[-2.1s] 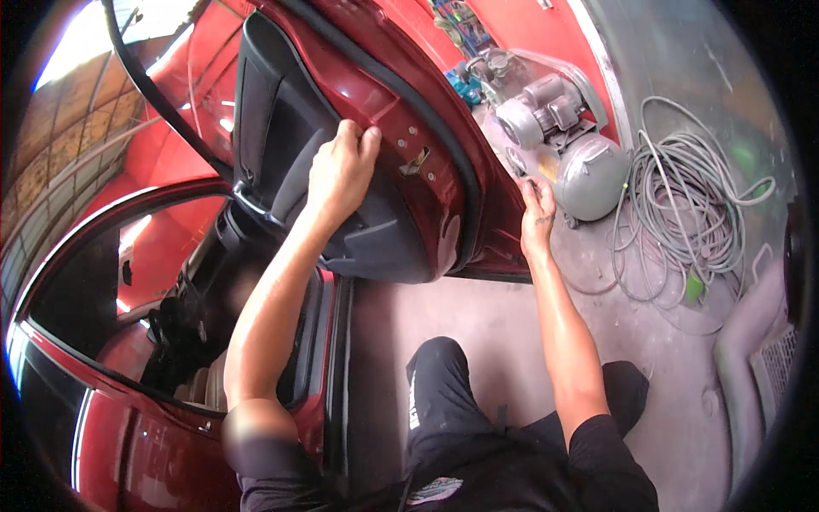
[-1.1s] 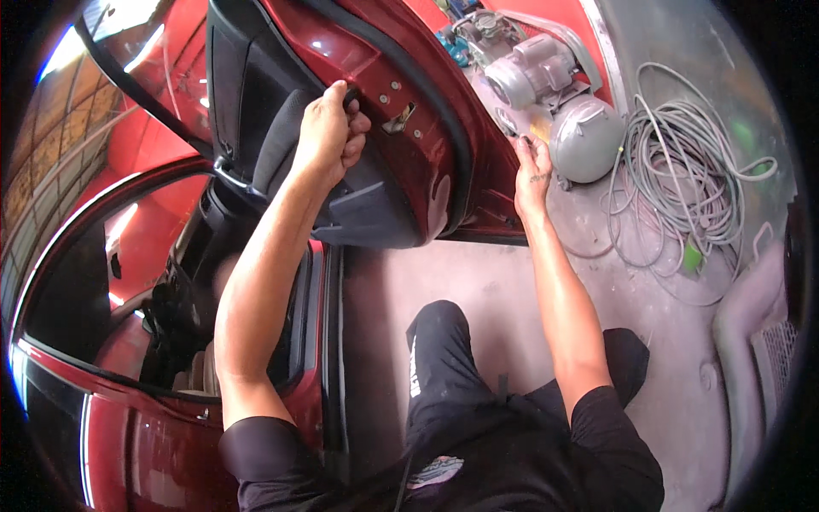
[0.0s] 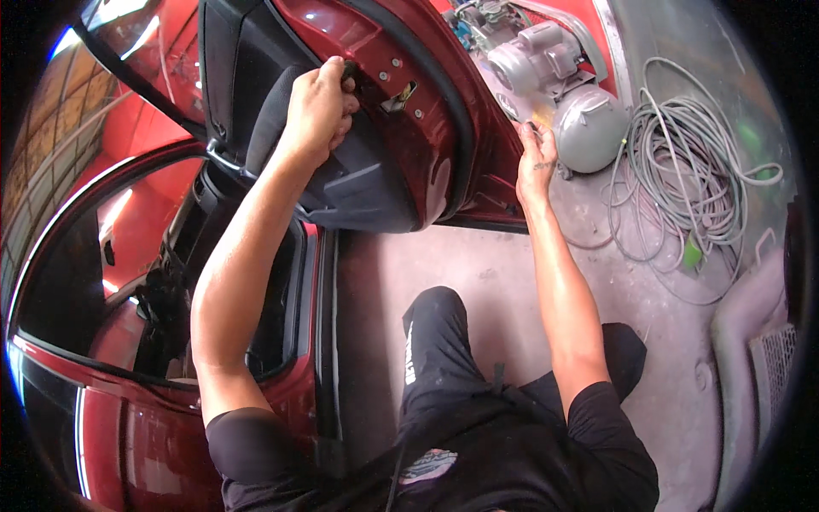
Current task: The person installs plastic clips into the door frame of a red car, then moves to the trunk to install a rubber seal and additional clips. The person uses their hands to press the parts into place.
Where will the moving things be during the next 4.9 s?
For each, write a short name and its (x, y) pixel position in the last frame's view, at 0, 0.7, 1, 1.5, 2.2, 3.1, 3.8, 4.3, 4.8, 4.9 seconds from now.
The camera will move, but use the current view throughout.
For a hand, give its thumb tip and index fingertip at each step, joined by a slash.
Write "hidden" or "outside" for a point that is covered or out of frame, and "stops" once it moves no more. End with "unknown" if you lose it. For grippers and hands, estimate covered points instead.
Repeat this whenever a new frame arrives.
red car door (front passenger): (346, 109) (348, 114) (349, 114) (351, 111) (351, 111) (370, 123) (367, 134) (371, 136) (377, 110) (373, 111)
black rubber door plug: hidden hidden hidden (508, 114) (454, 109) (406, 89) (384, 45) (372, 51) hidden hidden
left hand: (339, 61)/(345, 92) (358, 78)/(330, 76) (343, 63)/(342, 101) (372, 148)/(385, 159) (493, 234)/(494, 238) (498, 221)/(504, 236) (502, 221)/(510, 232) (507, 222)/(513, 228) (501, 216)/(511, 229) (498, 215)/(510, 231)
right hand: (527, 126)/(526, 122) (529, 127)/(528, 123) (528, 127)/(527, 123) (515, 120)/(512, 106) (458, 117)/(460, 94) (397, 95)/(412, 72) (384, 54)/(384, 36) (380, 60)/(367, 48) (397, 47)/(394, 41) (395, 46)/(392, 40)

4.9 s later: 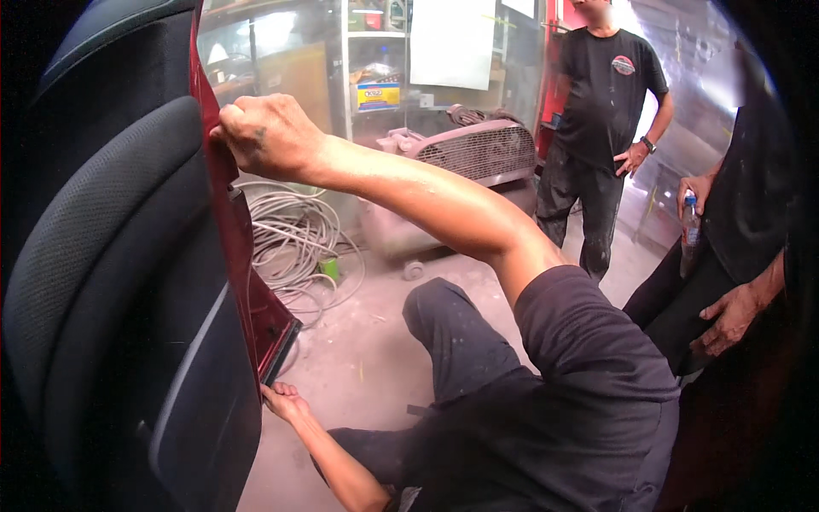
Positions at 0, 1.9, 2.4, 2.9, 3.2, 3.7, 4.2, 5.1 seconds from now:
red car door (front passenger): (141, 275) (187, 400) (187, 400) (187, 400) (133, 304) (135, 265) (143, 267) (146, 270)
small black rubber clip: hidden (302, 387) (299, 340) (285, 341) hidden hidden hidden hidden
left hand: (252, 386)/(272, 385) (290, 385)/(288, 379) (286, 339)/(286, 325) (270, 335)/(280, 325) (260, 382)/(262, 381) (259, 370)/(277, 381) stops

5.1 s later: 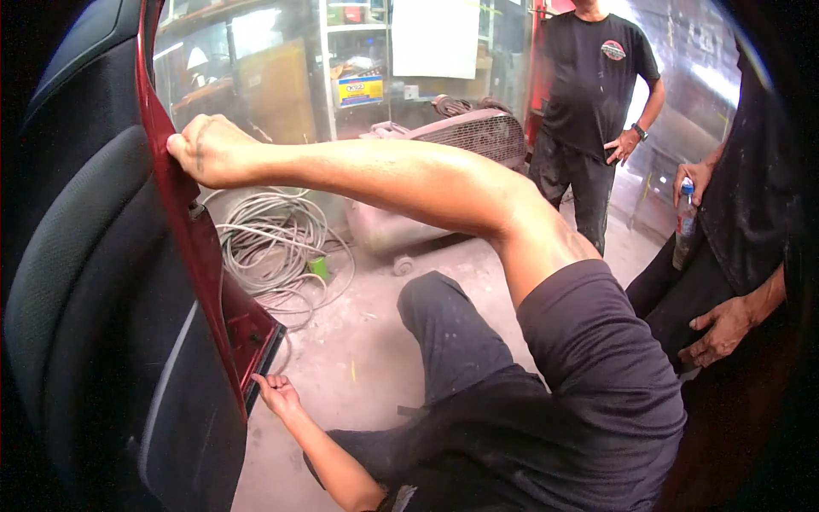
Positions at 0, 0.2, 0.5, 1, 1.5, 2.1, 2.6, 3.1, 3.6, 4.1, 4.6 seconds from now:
red car door (front passenger): (122, 294) (115, 298) (118, 300) (107, 321) (102, 326) (34, 206) hidden (71, 255) hidden hidden hidden
black rubber door plug: hidden hidden hidden hidden (172, 150) (170, 187) hidden hidden hidden hidden hidden
left hand: (249, 375)/(267, 386) (248, 379)/(265, 388) (249, 377)/(265, 385) (250, 379)/(266, 387) (253, 379)/(268, 388) (307, 416)/(312, 416) (426, 465)/(426, 461) (583, 375)/(574, 376) (564, 360)/(554, 363) (598, 312)/(591, 313) (617, 352)/(610, 369)
right hand: (171, 154)/(195, 161) (172, 165)/(199, 145) (162, 151)/(188, 163) (168, 147)/(193, 150) (171, 162)/(193, 154) (211, 4)/(201, 23) unknown

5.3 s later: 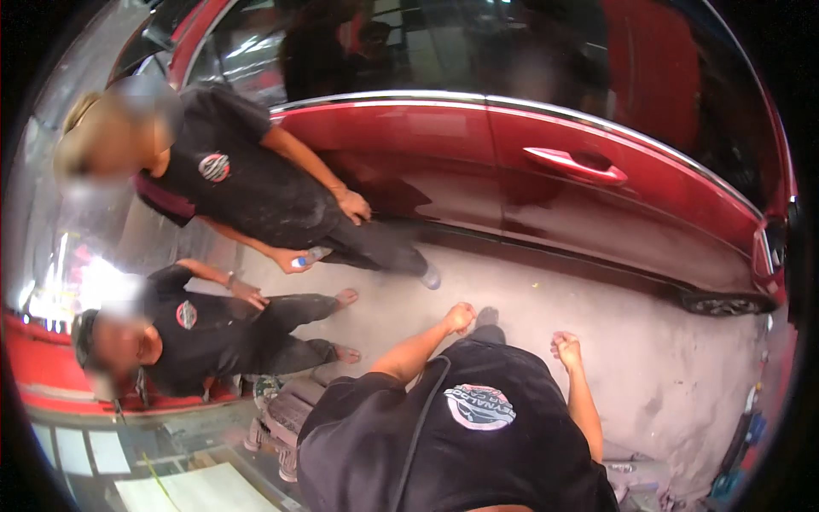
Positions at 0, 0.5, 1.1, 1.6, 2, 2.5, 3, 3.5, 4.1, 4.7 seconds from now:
left hand: (468, 316)/(474, 316) (497, 302)/(498, 305) (708, 361)/(705, 356) (728, 366)/(725, 363) (754, 359)/(751, 360) unknown
right hand: (556, 338)/(553, 336) (566, 345)/(564, 341) (699, 364)/(706, 357) (742, 386)/(738, 385) (756, 412)/(753, 411) unknown

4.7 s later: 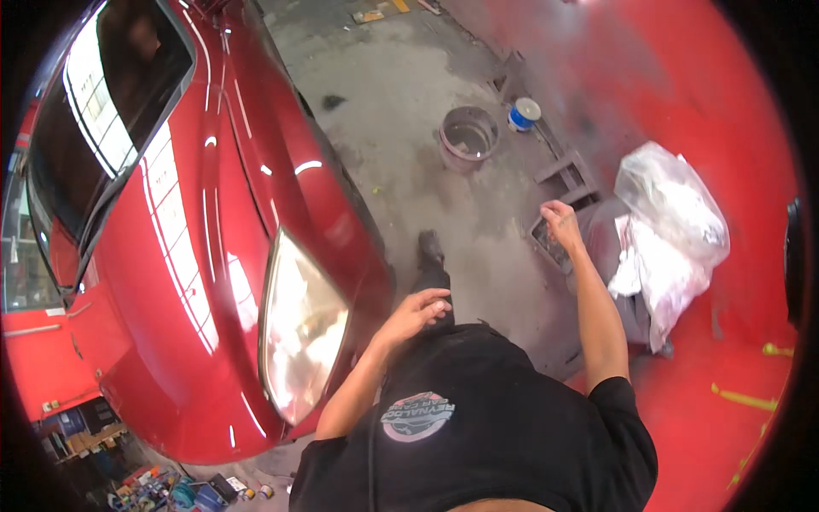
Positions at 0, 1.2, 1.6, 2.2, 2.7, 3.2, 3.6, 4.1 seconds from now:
red car door (driver's): (250, 45) (250, 45) (250, 45) (237, 46) (237, 33) (271, 13) (307, 2) (351, 20)
left hand: (444, 306)/(449, 295) (345, 90)/(348, 96) (317, 44)/(317, 49) (222, 13)/(215, 24) (226, 9)/(222, 21) outside outside outside
right hand: (541, 210)/(540, 213) (389, 6)/(392, 10) (445, 25)/(447, 25) outside outside outside outside outside

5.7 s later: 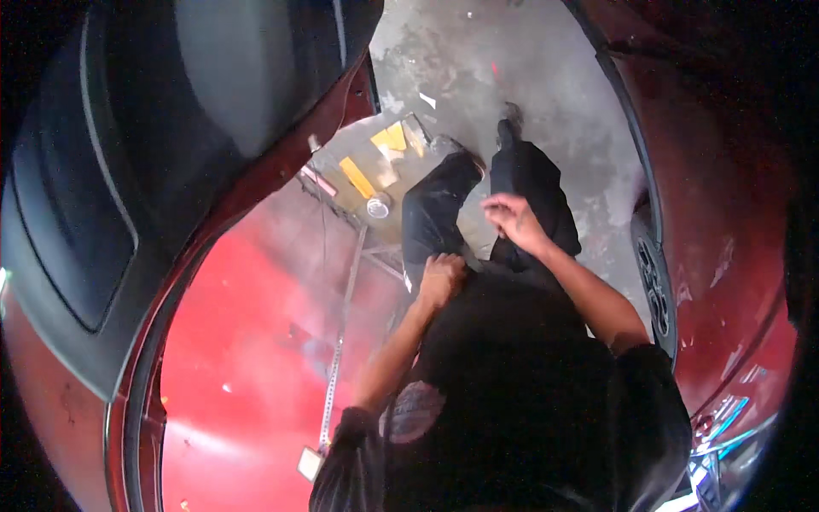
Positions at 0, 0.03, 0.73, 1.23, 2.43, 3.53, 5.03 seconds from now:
red car door (driver's): (179, 154) (179, 154) (179, 154) (186, 74) (231, 17) (239, 8) outside
left hand: (460, 268)/(458, 257) (460, 271)/(457, 263) (383, 130)/(388, 115) (355, 124)/(367, 130) (350, 118)/(363, 120) (359, 116)/(357, 114) (357, 119)/(352, 110)
right hand: (488, 213)/(484, 210) (485, 199)/(480, 193) (385, 129)/(381, 118) (348, 92)/(361, 105) (345, 91)/(355, 98) (594, 37)/(616, 18) (350, 92)/(360, 103)

